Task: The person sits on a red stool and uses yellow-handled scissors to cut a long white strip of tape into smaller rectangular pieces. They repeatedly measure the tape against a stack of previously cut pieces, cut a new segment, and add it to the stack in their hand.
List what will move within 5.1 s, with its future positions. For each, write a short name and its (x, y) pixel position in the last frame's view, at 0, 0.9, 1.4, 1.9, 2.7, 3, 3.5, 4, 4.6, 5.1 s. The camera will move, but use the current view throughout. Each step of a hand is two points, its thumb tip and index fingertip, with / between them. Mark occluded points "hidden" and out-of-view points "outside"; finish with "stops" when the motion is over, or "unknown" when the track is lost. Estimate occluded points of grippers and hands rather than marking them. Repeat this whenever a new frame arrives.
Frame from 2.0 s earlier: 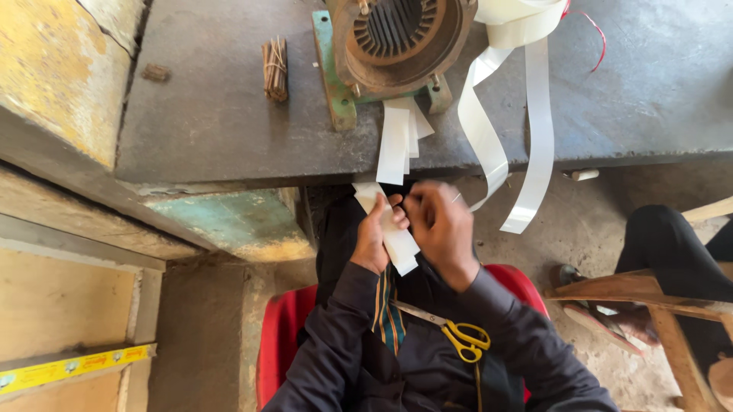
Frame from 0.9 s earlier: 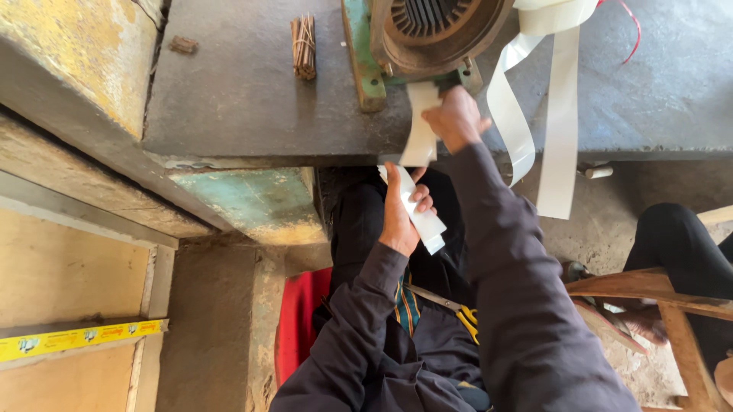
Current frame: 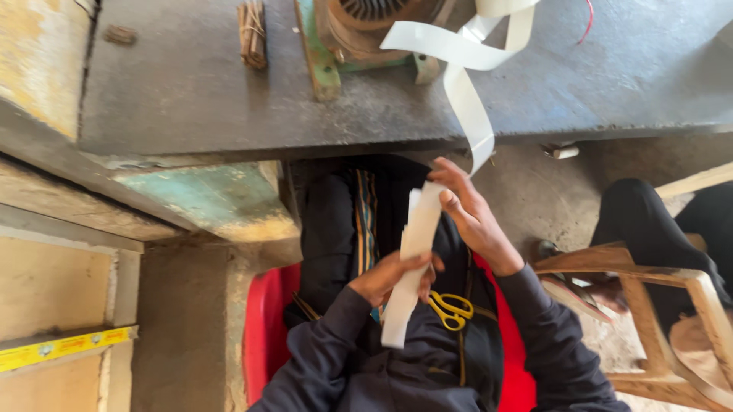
stack of white tape pieces: (412, 261) (416, 176) (395, 109) (400, 111) (394, 104) (397, 103) (404, 105) (402, 102) (416, 125) (423, 222)
long white tape strip: (470, 53) (470, 53) (470, 53) (595, 95) (535, 93) stops
left hand: (427, 254)/(438, 268) (375, 184)/(380, 166) (375, 116)/(373, 91) (375, 114)/(374, 100) (374, 114)/(371, 79) (380, 114)/(370, 83) (381, 120)/(379, 97) (379, 111)/(374, 93) (374, 135)/(377, 123) (420, 231)/(438, 230)
right hand: (439, 196)/(433, 175) (438, 174)/(445, 141) (410, 119)/(424, 87) (446, 107)/(477, 71) (425, 112)/(418, 72) (420, 119)/(423, 76) (428, 122)/(455, 65) (438, 118)/(426, 89) (449, 119)/(447, 96) (442, 184)/(428, 175)

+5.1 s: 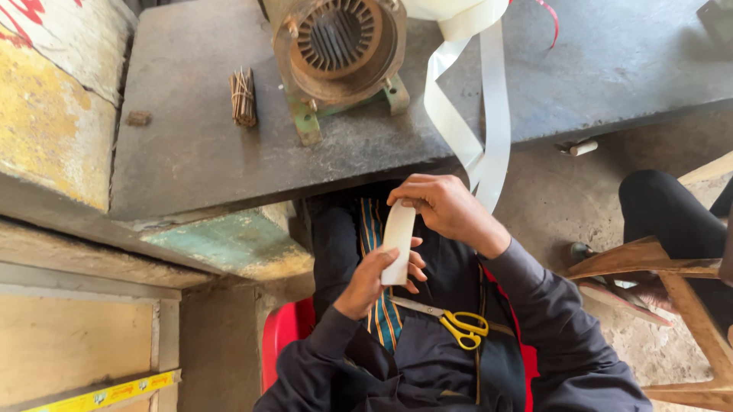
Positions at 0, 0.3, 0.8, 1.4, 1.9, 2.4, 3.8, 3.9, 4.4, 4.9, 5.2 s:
stack of white tape pieces: (397, 241) (392, 244) (397, 266) (392, 197) (407, 164) (415, 170) (380, 176) stops
smaller stack of white tape pieces: hidden hidden hidden hidden hidden hidden (429, 188) (429, 188) (433, 186) (434, 179) (440, 175)
left hand: (396, 250)/(419, 246) (395, 257)/(411, 257) (395, 260)/(415, 267) (402, 204)/(408, 201) (408, 163)/(421, 163) (424, 174)/(428, 172) (411, 189)/(404, 180) (412, 189)/(406, 179) (408, 184)/(409, 179) (407, 185)/(407, 182) (411, 187)/(402, 176)
right hand: (405, 205)/(391, 198) (407, 226)/(402, 204) (397, 249)/(392, 229) (413, 189)/(416, 194) (427, 156)/(429, 155) (434, 156)/(429, 148) (435, 166)/(434, 152) (435, 166)/(435, 149) (440, 162)/(435, 149) (444, 156)/(447, 141) (453, 148)/(457, 135)

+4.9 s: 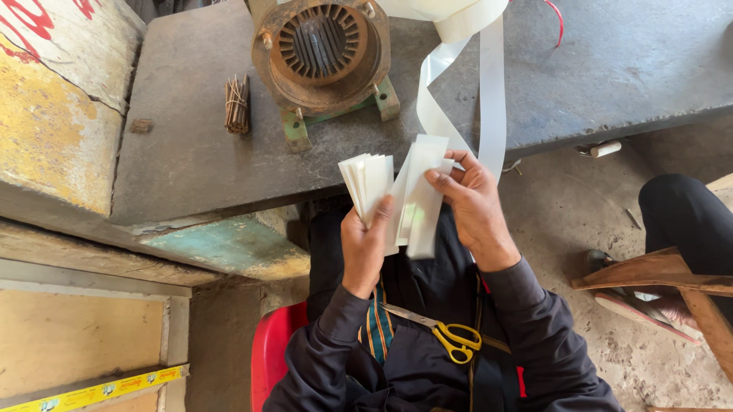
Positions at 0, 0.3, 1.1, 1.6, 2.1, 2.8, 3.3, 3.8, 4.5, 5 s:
smaller stack of white tape pieces: (420, 196) (427, 191) (418, 196) (419, 202) (419, 202) (419, 202) (419, 204) (412, 211) (422, 201) (423, 204)
left hand: (391, 202)/(394, 198) (395, 206)/(388, 192) (387, 206)/(392, 202) (390, 208)/(395, 200) (391, 210)/(389, 200) (368, 205)/(382, 197) (392, 213)/(389, 202) (393, 215)/(389, 204) (387, 209)/(391, 202) (380, 207)/(390, 200)
right hand: (430, 173)/(435, 156) (439, 164)/(446, 149) (428, 173)/(422, 157) (424, 174)/(425, 159) (430, 175)/(425, 162) (431, 175)/(430, 155) (427, 178)/(421, 166) (418, 183)/(413, 169) (435, 174)/(428, 154) (432, 176)/(426, 161)

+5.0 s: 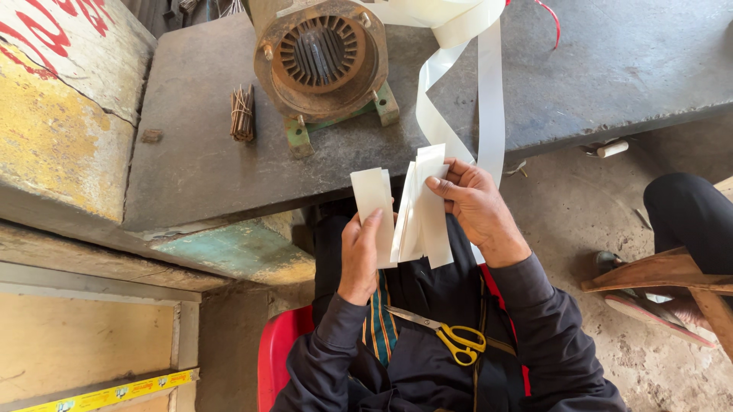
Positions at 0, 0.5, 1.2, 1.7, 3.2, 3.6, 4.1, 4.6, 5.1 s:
smaller stack of white tape pieces: (424, 207) (424, 208) (425, 202) (425, 205) (427, 206) (419, 211) (436, 197) (427, 213) (428, 212)
left hand: (381, 210)/(391, 203) (392, 216)/(386, 204) (374, 210)/(383, 197) (385, 214)/(389, 207) (382, 214)/(382, 206) (390, 219)/(386, 207) (381, 214)/(388, 211) (396, 223)/(393, 213) (396, 224)/(385, 217)
right hand: (432, 179)/(427, 164) (431, 182)/(425, 168) (440, 173)/(435, 157) (439, 176)/(433, 157) (441, 179)/(430, 158) (431, 184)/(421, 168) (448, 167)/(440, 149) (430, 182)/(420, 169) (428, 182)/(427, 154)

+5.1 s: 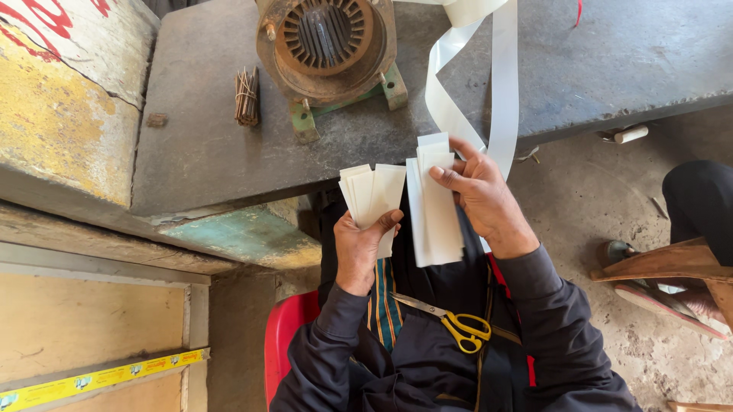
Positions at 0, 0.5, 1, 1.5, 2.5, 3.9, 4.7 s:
stack of white tape pieces: (373, 201) (379, 202) (364, 198) (353, 194) (354, 223) (317, 229) (309, 225)
smaller stack of white tape pieces: (434, 200) (432, 201) (432, 205) (422, 199) (421, 164) (370, 140) (340, 104)
left hand: (401, 212)/(390, 205) (388, 203)/(395, 197) (390, 207)/(378, 197) (372, 202)/(375, 191) (358, 216)/(374, 211) (315, 218)/(336, 212) (309, 217)/(329, 208)
right hand: (435, 169)/(434, 140) (434, 172)/(427, 159) (435, 173)/(426, 163) (431, 169)/(424, 155) (420, 147)/(423, 129) (366, 147)/(371, 113) (338, 114)/(338, 102)

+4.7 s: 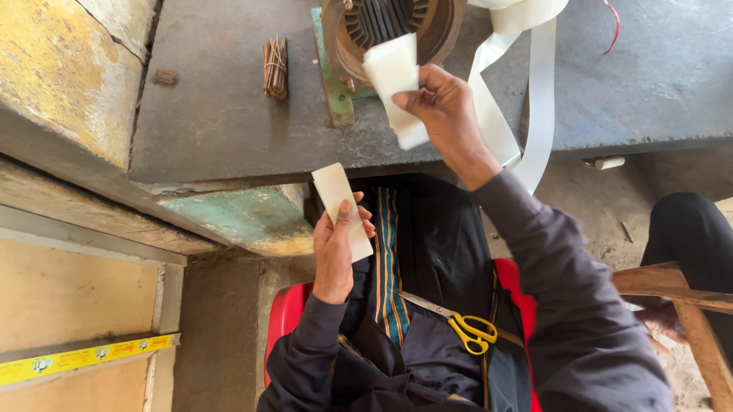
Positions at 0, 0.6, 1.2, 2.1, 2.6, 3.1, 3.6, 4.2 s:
stack of white tape pieces: (342, 212) (341, 213) (344, 214) (347, 219) (411, 229) (434, 226) (425, 220) (421, 219)
smaller stack of white tape pieces: (397, 89) (400, 102) (391, 125) (384, 109) (398, 117) stops
left hand: (346, 204)/(362, 196) (342, 205)/(360, 197) (348, 206)/(365, 199) (349, 208)/(367, 203) (418, 228)/(430, 230) (431, 231)/(444, 224) (426, 225)/(430, 214) (436, 230)/(420, 211)
right hand: (394, 99)/(394, 87) (393, 116)/(393, 102) (404, 142)/(401, 112) (373, 117)/(393, 104) (432, 224)/(426, 213) (451, 211)/(447, 203) (474, 207)/(467, 207) (458, 221)/(454, 217)

